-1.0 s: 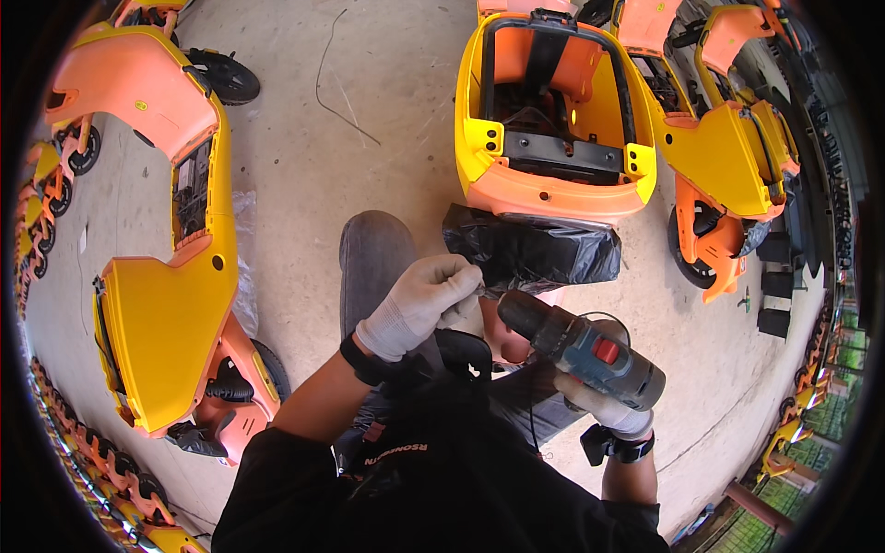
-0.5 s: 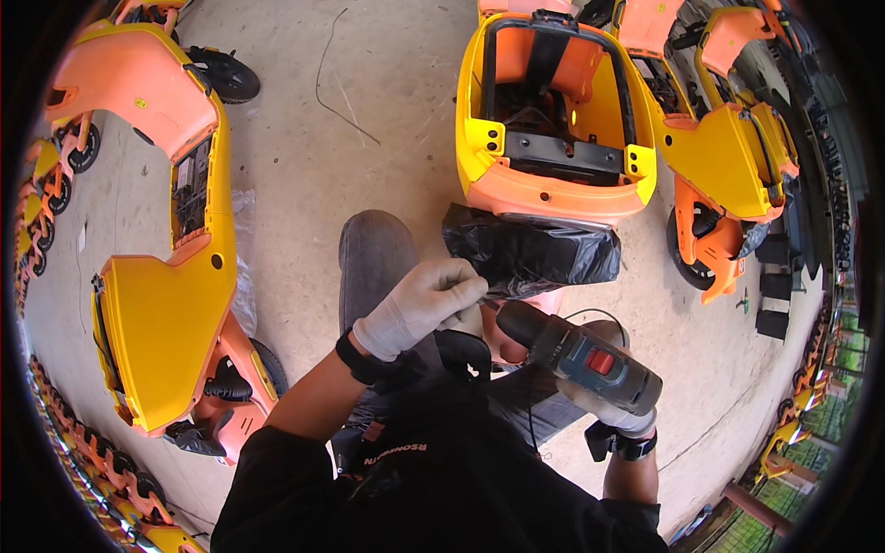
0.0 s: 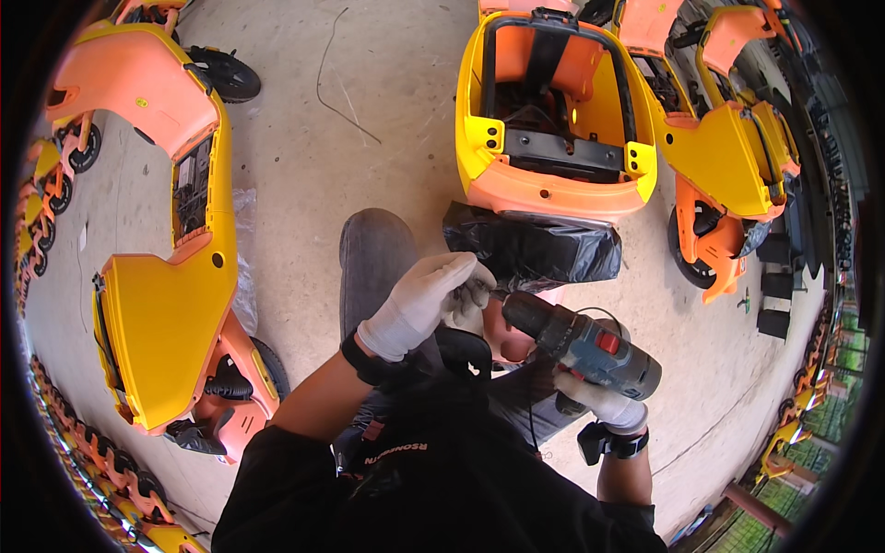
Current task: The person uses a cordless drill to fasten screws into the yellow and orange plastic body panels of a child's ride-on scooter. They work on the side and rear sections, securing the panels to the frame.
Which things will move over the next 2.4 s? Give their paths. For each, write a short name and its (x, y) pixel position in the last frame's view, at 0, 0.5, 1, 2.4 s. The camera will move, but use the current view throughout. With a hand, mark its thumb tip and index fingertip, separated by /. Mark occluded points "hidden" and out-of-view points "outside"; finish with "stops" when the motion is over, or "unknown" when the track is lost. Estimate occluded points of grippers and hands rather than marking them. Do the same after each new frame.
blue and black cordless drill: (586, 347) (587, 346) (592, 345) (630, 246)
small metal screw: (492, 292) (493, 289) (494, 289) (525, 180)
left hand: (470, 258)/(489, 283) (468, 268)/(494, 278) (481, 280)/(491, 284) (508, 175)/(523, 179)
right hand: (559, 384)/(565, 358) (560, 383)/(567, 357) (567, 378)/(570, 360) (622, 283)/(630, 241)

